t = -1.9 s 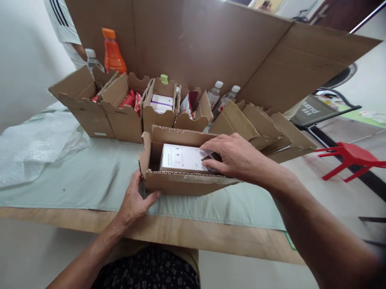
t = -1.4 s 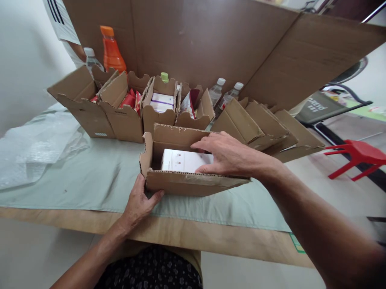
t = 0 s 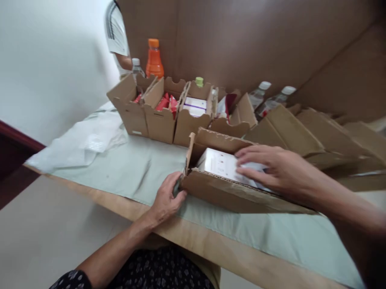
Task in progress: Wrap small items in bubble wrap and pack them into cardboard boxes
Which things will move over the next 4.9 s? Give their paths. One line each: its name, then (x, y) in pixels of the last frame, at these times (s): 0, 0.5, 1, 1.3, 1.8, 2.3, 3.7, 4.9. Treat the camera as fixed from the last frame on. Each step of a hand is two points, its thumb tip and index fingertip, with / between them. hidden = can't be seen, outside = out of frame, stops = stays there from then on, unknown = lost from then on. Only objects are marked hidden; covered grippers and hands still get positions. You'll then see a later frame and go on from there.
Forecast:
white product carton: (234, 170) (234, 161) stops
bubble wrap sheet: (109, 135) (109, 135) (101, 140) (120, 158) (166, 193) (227, 229) (214, 221) (232, 267)
bubble wrap sheet: hidden hidden hidden hidden (115, 166) (115, 159) (110, 148) (110, 148)
left hand: (182, 190)/(183, 175) (111, 157)/(111, 149) (107, 155)/(108, 145) (153, 187)/(158, 180) (203, 227)/(209, 211) (133, 178)/(131, 171) (186, 229)/(194, 219) (210, 250)/(218, 252)

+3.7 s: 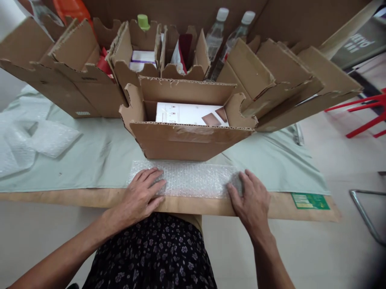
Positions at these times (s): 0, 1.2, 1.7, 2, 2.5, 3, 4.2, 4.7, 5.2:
bubble wrap sheet: (186, 179) (201, 211) (242, 250) (247, 259) (337, 222) (234, 200) (226, 181) (227, 186) (227, 187)
left hand: (161, 193)/(168, 183) (185, 203)/(193, 202) (186, 210)/(198, 193) (204, 214)/(205, 214) (305, 162)/(324, 163) (214, 193)/(234, 194) (205, 198)/(213, 182) (210, 196)/(215, 196) (210, 199)/(215, 199)
right hand: (227, 184)/(234, 173) (219, 262)/(210, 250) outside unknown

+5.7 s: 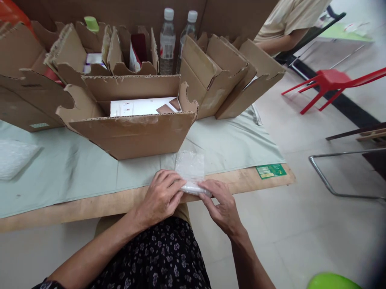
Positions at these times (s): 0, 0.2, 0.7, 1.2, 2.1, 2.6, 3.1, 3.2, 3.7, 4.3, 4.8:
bubble wrap sheet: (191, 173) (190, 175) (189, 176) (187, 176) (187, 189) (176, 196) (215, 129) (201, 73) (105, 110) (104, 109) (107, 115)
left hand: (181, 189)/(188, 184) (182, 182)/(186, 178) (179, 187)/(187, 179) (177, 180)/(178, 177) (176, 196)/(185, 184) (172, 199)/(178, 173) (103, 158)/(79, 130) (96, 140)/(66, 109) (98, 134)/(101, 129) (101, 135)/(104, 127) (101, 134)/(102, 123)
right hand: (201, 191)/(197, 184) (205, 192)/(204, 182) (201, 187)/(199, 180) (199, 186)/(202, 171) (198, 194)/(199, 174) (198, 202)/(188, 180) (216, 138)/(223, 116) (203, 91)/(222, 52) (120, 97)/(103, 107) (113, 103)/(93, 95) (103, 102)/(99, 110)

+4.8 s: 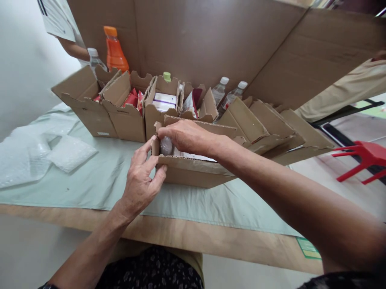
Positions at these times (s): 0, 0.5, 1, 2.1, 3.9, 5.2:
cardboard box with white carton: (194, 159) (195, 159) (198, 160) (199, 159) (232, 175) (234, 136)
white product carton: (196, 157) (196, 157) (196, 157) (204, 149) (232, 162) (228, 124)
bubble wrap sheet: (166, 146) (165, 150) (168, 152) (167, 146) (225, 191) hidden
left hand: (162, 164)/(166, 155) (163, 164)/(167, 154) (166, 165)/(169, 158) (160, 161)/(156, 143) (230, 258)/(238, 224) (215, 179)/(217, 167)
right hand: (168, 137)/(161, 140) (173, 144)/(168, 149) (178, 144)/(165, 149) (227, 175)/(223, 161) (261, 167)/(255, 147) (246, 168)/(237, 163)

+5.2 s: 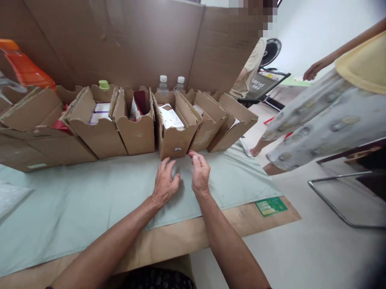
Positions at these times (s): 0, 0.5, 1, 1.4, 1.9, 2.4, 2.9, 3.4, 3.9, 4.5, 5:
cardboard box with white carton: (176, 128) (168, 122) stops
cardboard box with snack pouches: (136, 124) (136, 124) (136, 124) (136, 124) (136, 124) (133, 125) (70, 181) (118, 178) (131, 178) (133, 164) (131, 154)
left hand: (176, 173)/(175, 161) (169, 169)/(170, 159) (169, 169)/(170, 159) (169, 170)/(171, 157) (172, 171)/(172, 157) (154, 192)/(160, 182) (97, 229)/(93, 213) (111, 250)/(89, 227) (104, 224)/(101, 208) (111, 199)/(108, 187) (116, 190)/(111, 175)
right hand: (195, 154)/(189, 153) (207, 135)/(212, 119) (205, 131)/(204, 121) (179, 132)/(179, 131) (167, 122)/(165, 119) (145, 126)/(141, 129) (77, 234)/(85, 240) (161, 161)/(163, 148) (173, 196)/(176, 182) (170, 195)/(175, 176) (167, 188)/(175, 167)

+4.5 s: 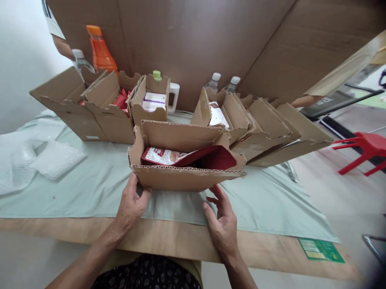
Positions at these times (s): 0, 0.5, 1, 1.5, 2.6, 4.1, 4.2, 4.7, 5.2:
bubble wrap sheet: (57, 160) (57, 160) (57, 160) (56, 156) (128, 207) (158, 229) (158, 228) (152, 243) (166, 225)
cardboard box with snack pouches: (184, 161) (188, 151) (184, 154) stops
left hand: (148, 186)/(147, 173) (153, 179)/(150, 163) (140, 220)/(144, 194) (45, 165)/(30, 157) (92, 216)/(97, 204) (123, 205)/(129, 193) (124, 202)/(128, 192) (117, 205)/(124, 186) (128, 199)/(128, 182)
right hand: (205, 201)/(213, 182) (201, 192)/(212, 173) (198, 197)/(205, 184) (198, 199)/(202, 189) (157, 227)/(153, 218) (214, 228)/(202, 199) (197, 234)/(195, 201) (200, 231)/(192, 233) (209, 205)/(210, 199)

